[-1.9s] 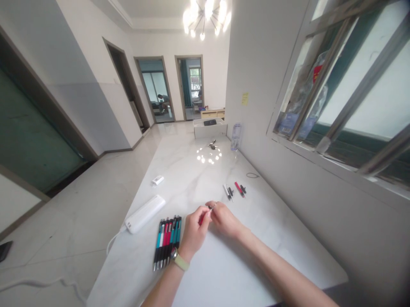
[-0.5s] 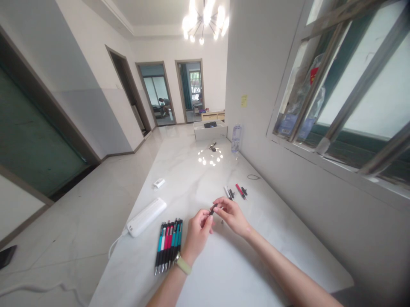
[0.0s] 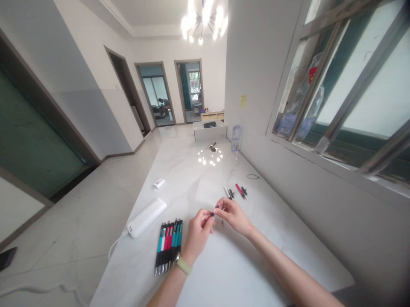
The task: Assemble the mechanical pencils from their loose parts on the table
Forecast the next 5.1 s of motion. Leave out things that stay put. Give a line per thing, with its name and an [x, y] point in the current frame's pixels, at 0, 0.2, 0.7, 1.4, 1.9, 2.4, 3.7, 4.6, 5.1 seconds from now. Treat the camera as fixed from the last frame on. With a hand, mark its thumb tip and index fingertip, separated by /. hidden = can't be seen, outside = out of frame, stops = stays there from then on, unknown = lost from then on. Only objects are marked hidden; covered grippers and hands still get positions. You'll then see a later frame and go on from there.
pink mechanical pencil barrel: [205, 223] [204, 221] [204, 221] [205, 223] [204, 222] [205, 221] [195, 206] stops
left hand: [213, 217]/[213, 218] [212, 216]/[212, 216] [212, 216]/[212, 216] [213, 217]/[214, 217] [212, 217]/[213, 215] [213, 218]/[213, 217] [191, 204]/[183, 199] stops
right hand: [214, 209]/[217, 210] [216, 208]/[216, 208] [217, 207]/[214, 207] [216, 209]/[215, 212] [216, 209]/[213, 210] [215, 208]/[220, 215] [210, 214]/[213, 220] [211, 215]/[215, 226] [210, 215]/[216, 229]

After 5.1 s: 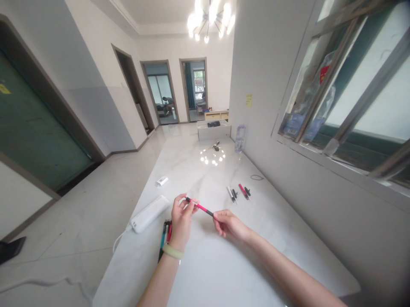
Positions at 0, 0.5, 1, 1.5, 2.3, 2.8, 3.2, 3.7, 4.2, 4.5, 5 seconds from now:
left hand: [193, 202]/[187, 195] [192, 201]/[186, 197] [192, 201]/[185, 199] [190, 201]/[183, 200] [209, 209]/[208, 204] [209, 210]/[208, 204] [210, 211]/[207, 202] [210, 212]/[208, 203] [207, 208]/[206, 202] [207, 208]/[206, 204] [199, 204]/[202, 201]
right hand: [213, 214]/[218, 228] [211, 219]/[210, 216] [213, 217]/[215, 218] [215, 216]/[216, 219] [212, 216]/[214, 227] [211, 215]/[213, 227] [211, 215]/[214, 227] [210, 214]/[213, 227] [211, 214]/[214, 227] [211, 214]/[214, 227] [213, 214]/[216, 221]

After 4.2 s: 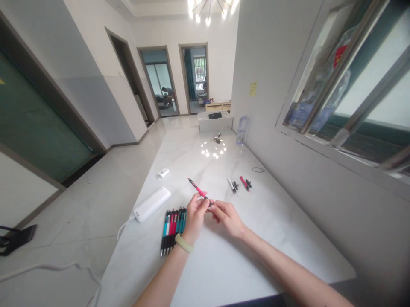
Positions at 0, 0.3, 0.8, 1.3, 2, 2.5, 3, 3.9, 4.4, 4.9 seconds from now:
pink mechanical pencil barrel: [199, 190] [200, 191] [199, 195] [200, 195] [201, 195] [203, 193] [200, 199] [196, 199] stops
left hand: [208, 199]/[207, 194] [208, 199]/[207, 195] [200, 195]/[203, 192] [201, 196]/[200, 190] [202, 196]/[202, 192] [201, 197]/[201, 198] [195, 194]/[195, 194] [189, 192]/[189, 194] [188, 192]/[188, 194] [189, 192]/[182, 190]
right hand: [212, 205]/[215, 218] [212, 205]/[215, 218] [214, 205]/[217, 212] [214, 205]/[216, 211] [214, 205]/[215, 208] [217, 199]/[217, 214] [212, 206]/[217, 215] [225, 207]/[217, 208] [230, 205]/[225, 208] [222, 208]/[220, 211]

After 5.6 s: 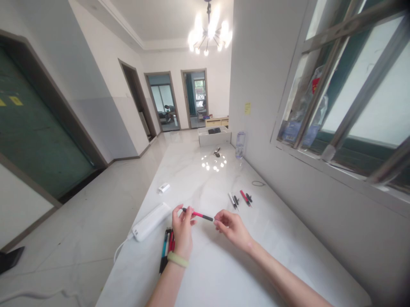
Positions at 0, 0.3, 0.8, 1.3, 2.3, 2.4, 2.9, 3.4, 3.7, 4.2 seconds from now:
right hand: [215, 221]/[217, 223] [217, 219]/[218, 222] [217, 220]/[218, 222] [218, 216]/[218, 219] [216, 220]/[218, 231] [216, 220]/[218, 229] [217, 217]/[219, 229] [216, 220]/[218, 227] [218, 222]/[219, 227] [214, 224]/[219, 236]

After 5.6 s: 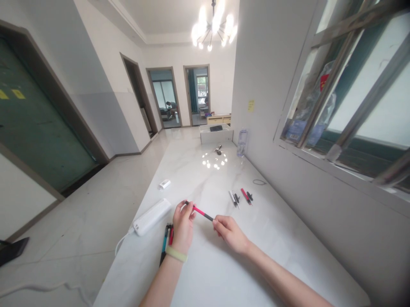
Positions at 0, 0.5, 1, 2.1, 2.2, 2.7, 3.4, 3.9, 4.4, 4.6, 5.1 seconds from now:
pink mechanical pencil barrel: [198, 210] [198, 210] [199, 210] [210, 222] stops
black pencil grip sleeve: [209, 217] [208, 218] [208, 218] [218, 238] [218, 240] [215, 239] [214, 241] stops
small silver pencil tip cone: [214, 221] [213, 222] [213, 223] [222, 247] [222, 249] [220, 250] [217, 250] stops
left hand: [191, 204]/[187, 201] [193, 204]/[186, 199] [194, 205]/[187, 199] [209, 212]/[204, 204] [210, 213]/[205, 205] [209, 212]/[204, 205] [209, 215]/[206, 205] [210, 215]/[206, 205] stops
right hand: [214, 221]/[218, 232] [213, 222]/[219, 233] [215, 219]/[216, 232] [213, 218]/[217, 233] [213, 219]/[217, 234] [210, 223]/[217, 237] [210, 229]/[216, 238] stops

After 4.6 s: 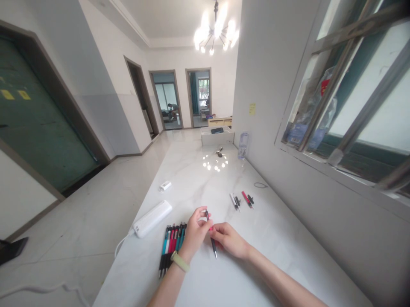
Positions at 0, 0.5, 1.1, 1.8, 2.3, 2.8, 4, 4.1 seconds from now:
left hand: [213, 219]/[208, 208] [213, 219]/[209, 210] [212, 219]/[209, 210] [213, 219]/[209, 209] [213, 219]/[210, 209] [213, 219]/[210, 210] [185, 209]/[184, 201] [177, 212]/[175, 205]

